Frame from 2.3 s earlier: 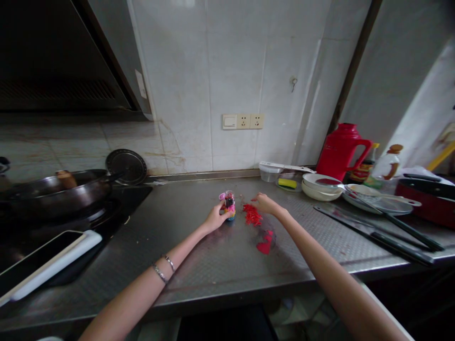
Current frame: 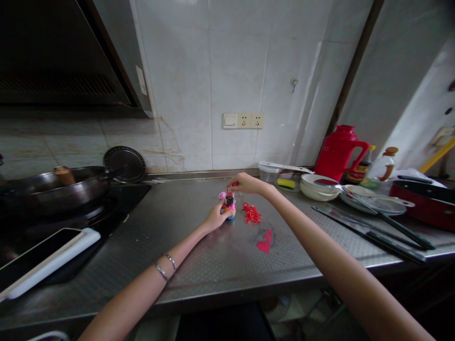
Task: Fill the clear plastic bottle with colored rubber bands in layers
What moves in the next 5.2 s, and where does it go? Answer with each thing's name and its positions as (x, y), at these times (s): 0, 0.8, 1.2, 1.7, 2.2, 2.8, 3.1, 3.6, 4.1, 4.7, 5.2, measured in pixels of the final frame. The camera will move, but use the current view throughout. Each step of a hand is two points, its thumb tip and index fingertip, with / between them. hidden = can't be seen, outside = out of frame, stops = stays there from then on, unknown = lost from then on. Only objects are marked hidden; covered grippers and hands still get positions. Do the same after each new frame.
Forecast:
bunch of red rubber bands: hidden hidden hidden (251, 207) (248, 205) (245, 183) (232, 185) (231, 193) stops
right hand: (231, 190)/(227, 189) (227, 187)/(230, 195) (244, 178)/(240, 186) (249, 212)/(249, 210) (248, 207)/(249, 206) (245, 182)/(243, 184) (232, 182)/(232, 184) (230, 191)/(231, 192) (226, 187)/(232, 197) (230, 192)/(231, 193) (241, 189)/(236, 187)

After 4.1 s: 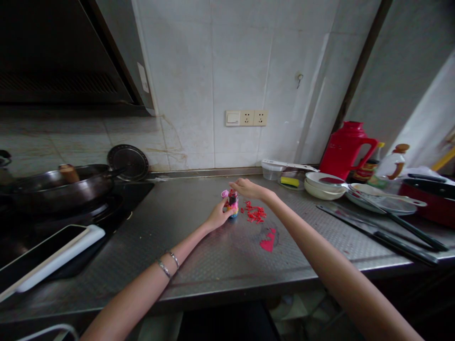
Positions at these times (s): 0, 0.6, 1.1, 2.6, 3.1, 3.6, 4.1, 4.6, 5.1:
bunch of red rubber bands: hidden hidden hidden (248, 206) (249, 203) (237, 186) (234, 188) (233, 191) (233, 191)
right hand: (228, 185)/(235, 195) (232, 190)/(234, 191) (244, 187)/(239, 185) (253, 209)/(249, 210) (251, 206)/(247, 206) (241, 186)/(236, 187) (235, 188)/(232, 189) (233, 189)/(233, 191) (231, 185)/(234, 194)

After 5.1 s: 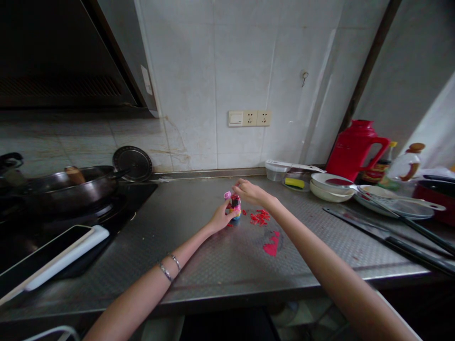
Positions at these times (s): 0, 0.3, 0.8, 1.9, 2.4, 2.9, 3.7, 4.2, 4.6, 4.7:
bunch of red rubber bands: hidden hidden (261, 215) (262, 216) (256, 196) (238, 188) (236, 188) (236, 193) stops
right hand: (233, 187)/(237, 196) (237, 188)/(237, 193) (265, 206)/(262, 204) (266, 219)/(264, 221) (258, 198)/(254, 198) (241, 190)/(238, 192) (236, 191)/(235, 192) (233, 182)/(236, 190) unknown

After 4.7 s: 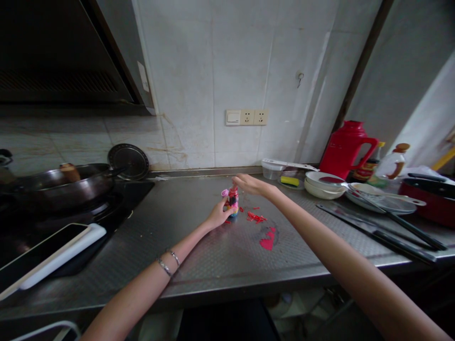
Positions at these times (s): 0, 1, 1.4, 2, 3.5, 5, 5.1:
red rubber band: (228, 223) (228, 222) (242, 204) (235, 190) hidden hidden hidden

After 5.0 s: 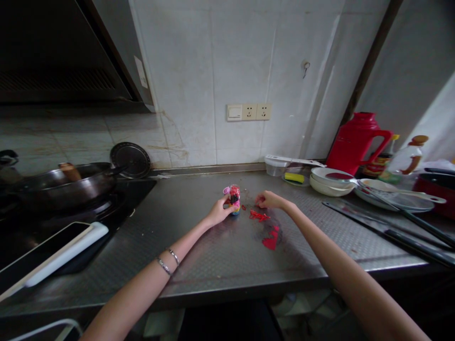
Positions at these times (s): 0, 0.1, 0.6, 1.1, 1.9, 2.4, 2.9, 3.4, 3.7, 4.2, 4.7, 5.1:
bunch of red rubber bands: (259, 216) (259, 216) (258, 216) (255, 214) (253, 192) (236, 185) (234, 188) (235, 187) (234, 190) hidden hidden hidden
right hand: (263, 206)/(257, 205) (265, 207)/(258, 206) (269, 218)/(262, 210) (261, 219)/(256, 218) (255, 194)/(250, 194) (237, 187)/(234, 188) (230, 183)/(234, 189) (236, 177)/(237, 185) (262, 203)/(256, 200) (259, 207)/(253, 203) (249, 219)/(243, 211) (251, 217)/(246, 219)

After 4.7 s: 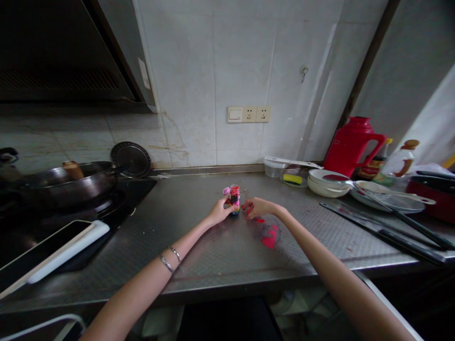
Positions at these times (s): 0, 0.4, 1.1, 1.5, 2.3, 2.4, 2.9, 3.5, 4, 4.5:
bunch of red rubber bands: (249, 208) (248, 211) (238, 179) (235, 186) (235, 192) (235, 193) hidden hidden hidden hidden
right hand: (249, 218)/(243, 211) (251, 217)/(245, 218) (237, 178)/(235, 175) (237, 186)/(232, 185) (232, 183)/(233, 190) (234, 182)/(234, 189) (244, 184)/(240, 184) (247, 207)/(241, 203) (264, 222)/(257, 216) (264, 217)/(256, 216)

